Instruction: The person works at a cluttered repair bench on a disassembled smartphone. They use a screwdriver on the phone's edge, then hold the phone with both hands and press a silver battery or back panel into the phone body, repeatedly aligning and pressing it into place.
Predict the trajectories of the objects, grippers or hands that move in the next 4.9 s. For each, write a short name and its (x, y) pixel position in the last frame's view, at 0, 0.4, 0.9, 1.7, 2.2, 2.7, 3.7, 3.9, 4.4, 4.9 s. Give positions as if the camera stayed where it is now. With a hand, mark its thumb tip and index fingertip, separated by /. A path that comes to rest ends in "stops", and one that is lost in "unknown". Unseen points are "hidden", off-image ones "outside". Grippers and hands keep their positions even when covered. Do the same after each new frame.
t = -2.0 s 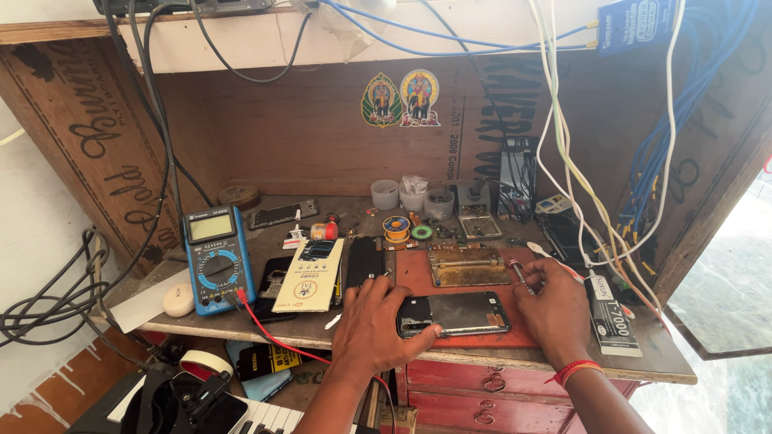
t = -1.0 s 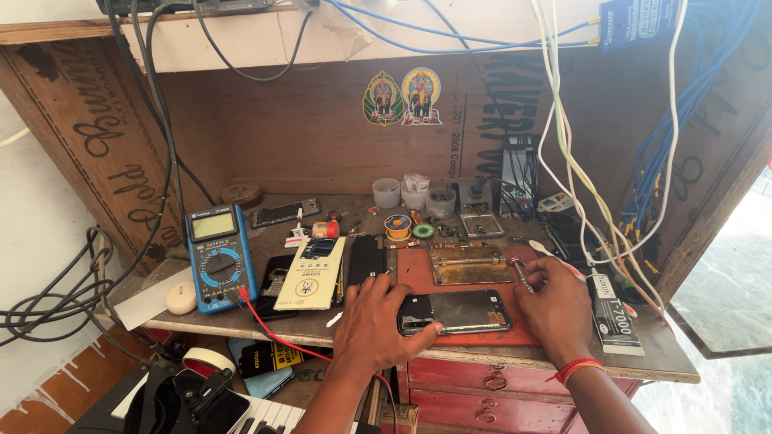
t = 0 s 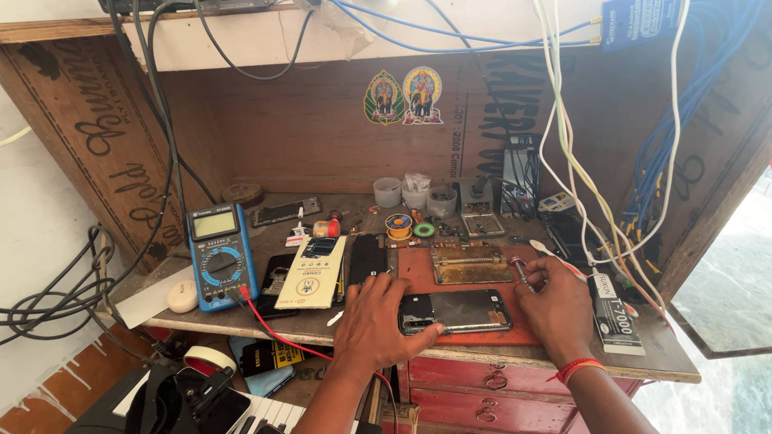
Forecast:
right hand: (520, 285)/(532, 271) (521, 284)/(532, 271) (522, 283)/(534, 271) (520, 284)/(532, 271) (519, 283)/(530, 271) (520, 282)/(532, 271) (520, 280)/(531, 272) (520, 281)/(530, 272) (519, 283)/(534, 271) (536, 280)/(545, 264)

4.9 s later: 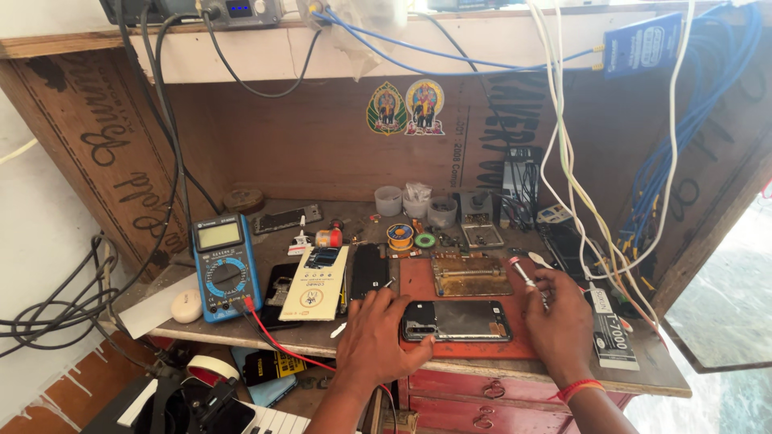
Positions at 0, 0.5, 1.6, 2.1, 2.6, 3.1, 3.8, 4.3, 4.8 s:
silver screwdriver with pink cap: (526, 278) (571, 265) (552, 280) (570, 276) (565, 278) (529, 269) (520, 290) stops
small black SIM tray: hidden (534, 318) (534, 318) (534, 318) (534, 318) (534, 318) (536, 318) (539, 320) (537, 284)
left hand: (428, 343)/(407, 302) (431, 346)/(409, 304) (420, 347)/(408, 296) (415, 346)/(407, 296) (425, 346)/(409, 300) (422, 339)/(409, 288) (414, 329)/(402, 289) (415, 319)/(400, 300) (415, 322)/(400, 311)
right hand: (534, 290)/(542, 274) (578, 286)/(582, 269) (557, 281)/(564, 264) (558, 280)/(584, 253) (558, 280)/(567, 260) (530, 283)/(541, 270) (545, 322)/(540, 315) (548, 324)/(553, 316) (541, 289)/(541, 280)

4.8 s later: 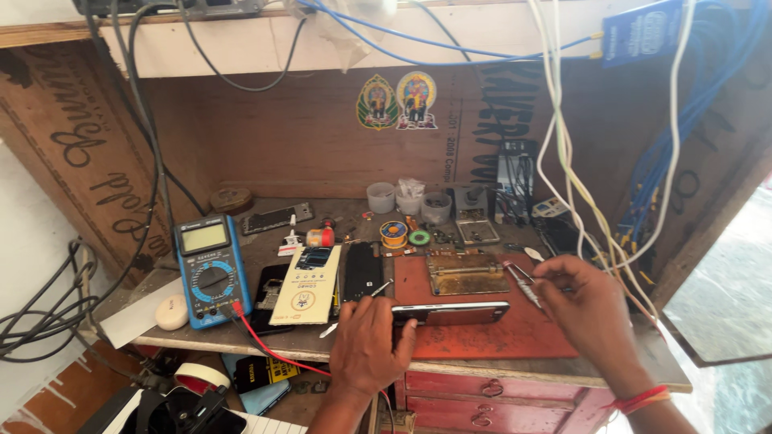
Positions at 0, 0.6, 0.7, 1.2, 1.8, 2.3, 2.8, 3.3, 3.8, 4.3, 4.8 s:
disassembled black smartphone: (448, 313) (432, 316) (433, 316) (434, 316) (432, 316) (431, 317) (434, 315) stops
small black SIM tray: (534, 281) (414, 293) (414, 298) (411, 300) (407, 302) (410, 301) (413, 300) (419, 295) (415, 300) stops
left hand: (411, 322)/(396, 311) (421, 327)/(403, 319) stops
right hand: (537, 284)/(537, 275) (439, 300)/(429, 290) (440, 302)/(430, 292) (440, 302)/(430, 293) (434, 306)/(428, 296) (432, 315)/(427, 306) (439, 306)/(435, 293) (455, 299)/(443, 295) (442, 321)/(438, 307) (436, 320)/(438, 309) (448, 309)/(446, 294)

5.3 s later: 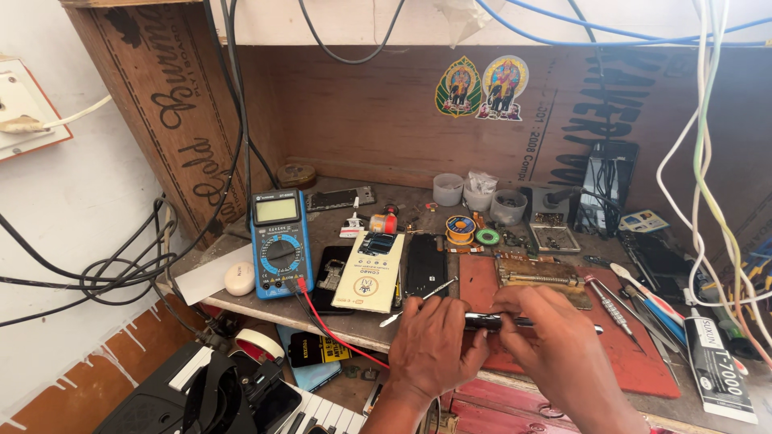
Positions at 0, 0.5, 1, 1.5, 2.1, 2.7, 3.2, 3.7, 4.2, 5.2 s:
disassembled black smartphone: (498, 322) (497, 322) (498, 321) (492, 322) (501, 322) (502, 318) (508, 317) (514, 321) (513, 317) (505, 316)
left hand: (482, 333)/(464, 319) (483, 334)/(466, 318) (484, 334)/(467, 318) (485, 334)/(467, 319) (484, 332)/(466, 320) (485, 330)/(465, 319) (483, 330)/(463, 317) (479, 331)/(460, 316) (473, 326)/(454, 309) (473, 326)/(453, 307)
right hand: (504, 325)/(503, 300) (502, 323)/(496, 295) (503, 319)/(496, 292) (497, 325)/(496, 308) (498, 339)/(495, 319) (504, 339)/(492, 315) (507, 345)/(494, 312) (557, 336)/(567, 294) (548, 329)/(555, 292) (519, 322)/(534, 310)

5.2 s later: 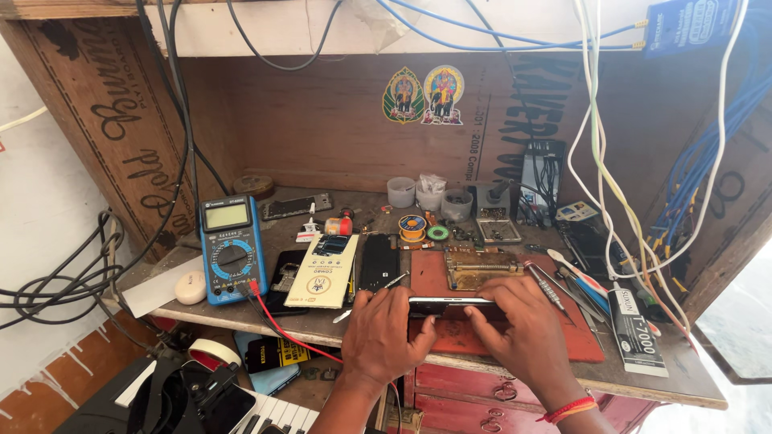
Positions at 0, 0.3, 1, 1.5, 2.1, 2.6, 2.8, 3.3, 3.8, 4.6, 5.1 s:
left hand: (430, 319)/(410, 303) (431, 320)/(409, 304) (431, 317)/(411, 267) (430, 316)/(405, 258) (430, 315)/(409, 263) (430, 315)/(413, 268) (430, 316)/(413, 271) stops
right hand: (471, 312)/(484, 298) (470, 310)/(486, 298) (479, 294)/(495, 269) (482, 292)/(494, 261) (479, 298)/(494, 262) (477, 298)/(498, 268) (477, 299)/(499, 270) (482, 296)/(498, 269) (484, 292)/(500, 272) (494, 283)/(502, 274) (495, 284)/(502, 278)

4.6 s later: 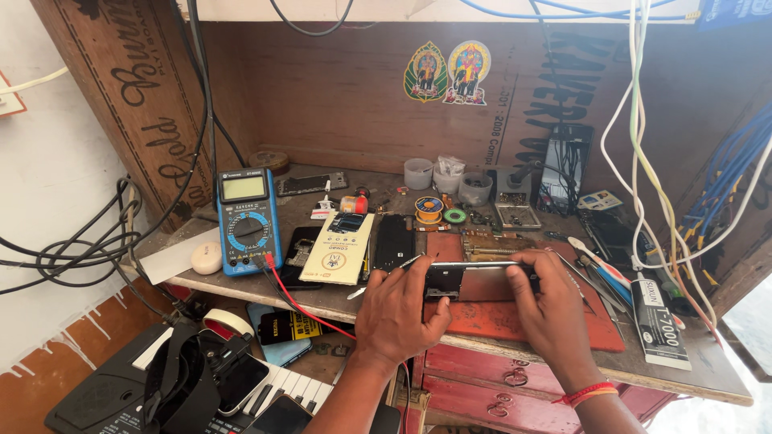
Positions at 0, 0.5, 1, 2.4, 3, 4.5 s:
left hand: (443, 300)/(429, 255) (443, 300)/(429, 258) (443, 299)/(428, 258) (442, 298)/(415, 243) (442, 298)/(416, 243) (442, 297)/(414, 249)
right hand: (510, 269)/(518, 260) (511, 270)/(518, 265) (511, 272)/(517, 261) (500, 287)/(517, 238) stops

